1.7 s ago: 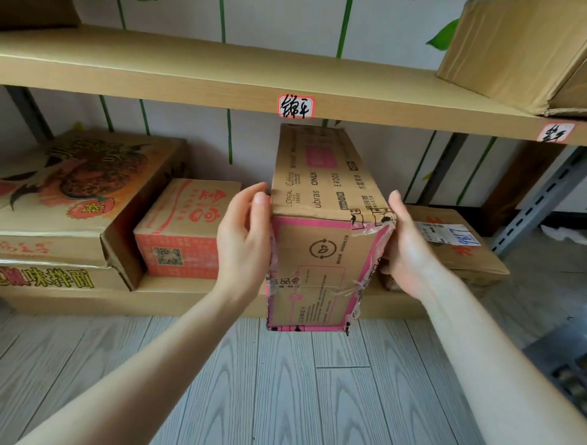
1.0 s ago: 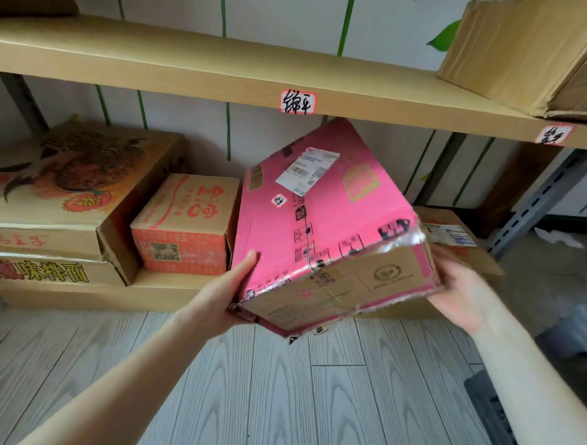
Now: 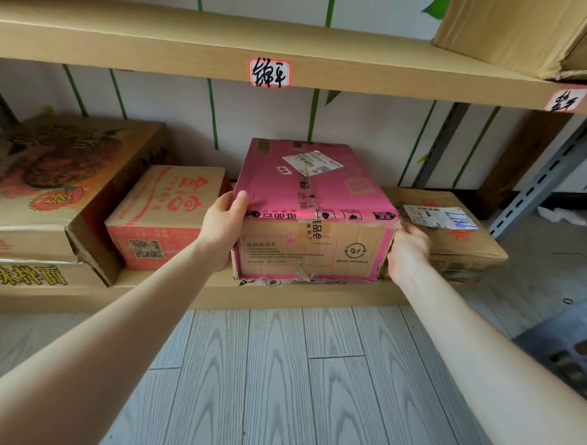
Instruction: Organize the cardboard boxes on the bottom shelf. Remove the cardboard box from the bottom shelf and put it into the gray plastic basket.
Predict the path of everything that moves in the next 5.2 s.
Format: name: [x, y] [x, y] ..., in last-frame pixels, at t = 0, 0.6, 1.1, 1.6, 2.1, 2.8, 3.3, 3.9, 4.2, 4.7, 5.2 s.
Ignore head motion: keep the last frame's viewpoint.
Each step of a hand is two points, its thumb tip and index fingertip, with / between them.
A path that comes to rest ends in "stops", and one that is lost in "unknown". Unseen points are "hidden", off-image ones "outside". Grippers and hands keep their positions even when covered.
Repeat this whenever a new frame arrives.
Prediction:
small red and brown cardboard box: [168, 216] [168, 216] [167, 210] [144, 175] [133, 171] [114, 169] [71, 162] [92, 181] [93, 185] [175, 206] hidden
left hand: [242, 188]/[247, 190] [229, 196]/[234, 199] [138, 210]/[118, 216] [106, 167]/[107, 200] [88, 202]/[90, 196] [51, 186]/[80, 204] [57, 179]/[74, 180] [59, 202]/[57, 199] [52, 197]/[56, 204] [63, 234]/[93, 240] unknown
right hand: [394, 220]/[388, 216] [370, 199]/[378, 187] [192, 195]/[212, 195] [205, 140]/[194, 152] [174, 154]/[183, 168] [189, 177]/[189, 169] [107, 160]/[141, 185] [207, 183]/[202, 167] [191, 175]/[193, 185] [292, 262]/[278, 261] unknown

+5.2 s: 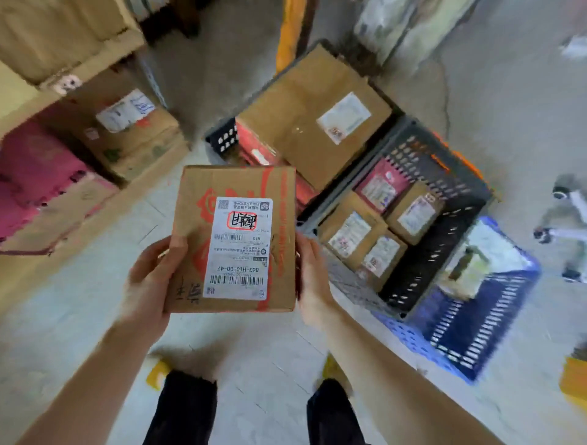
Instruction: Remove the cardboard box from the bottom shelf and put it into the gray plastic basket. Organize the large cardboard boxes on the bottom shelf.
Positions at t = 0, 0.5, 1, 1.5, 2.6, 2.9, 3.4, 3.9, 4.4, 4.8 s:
small red and brown cardboard box: [236, 239] [462, 232] [458, 186] [445, 197] [369, 335] hidden hidden hidden hidden hidden
left hand: [182, 243]/[185, 242] [410, 219]/[410, 223] [431, 179]/[431, 174] [419, 191]/[408, 184] outside outside outside outside outside outside
right hand: [291, 231]/[279, 243] [478, 243]/[462, 253] [467, 200]/[462, 204] [454, 217]/[453, 219] [86, 287]/[139, 277] outside outside outside outside outside

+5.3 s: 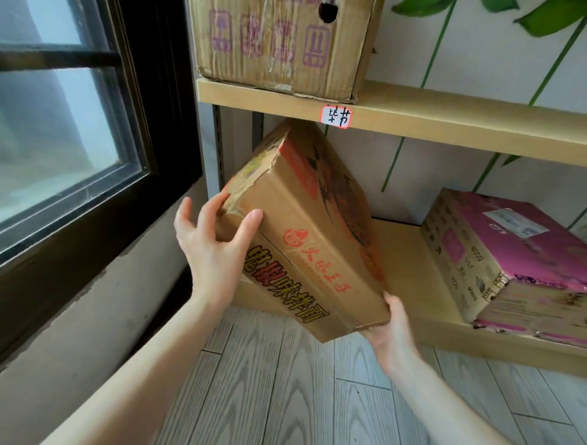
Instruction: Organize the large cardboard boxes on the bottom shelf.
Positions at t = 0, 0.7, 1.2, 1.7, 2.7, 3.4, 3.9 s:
large printed noodle carton: [303, 234] [304, 239] [330, 240] [375, 242] [315, 237] [301, 231] [299, 226]
left hand: [259, 211]/[231, 191] [230, 187]/[248, 186] [273, 182]/[304, 171] [309, 259]/[290, 249] [238, 232]/[230, 229] [200, 213]/[205, 223] [199, 215]/[202, 227]
right hand: [380, 294]/[368, 290] [332, 151]/[308, 185] [396, 206]/[377, 206] [486, 268]/[468, 251] [393, 303]/[393, 286] [368, 259]/[358, 263] [366, 260]/[357, 262]

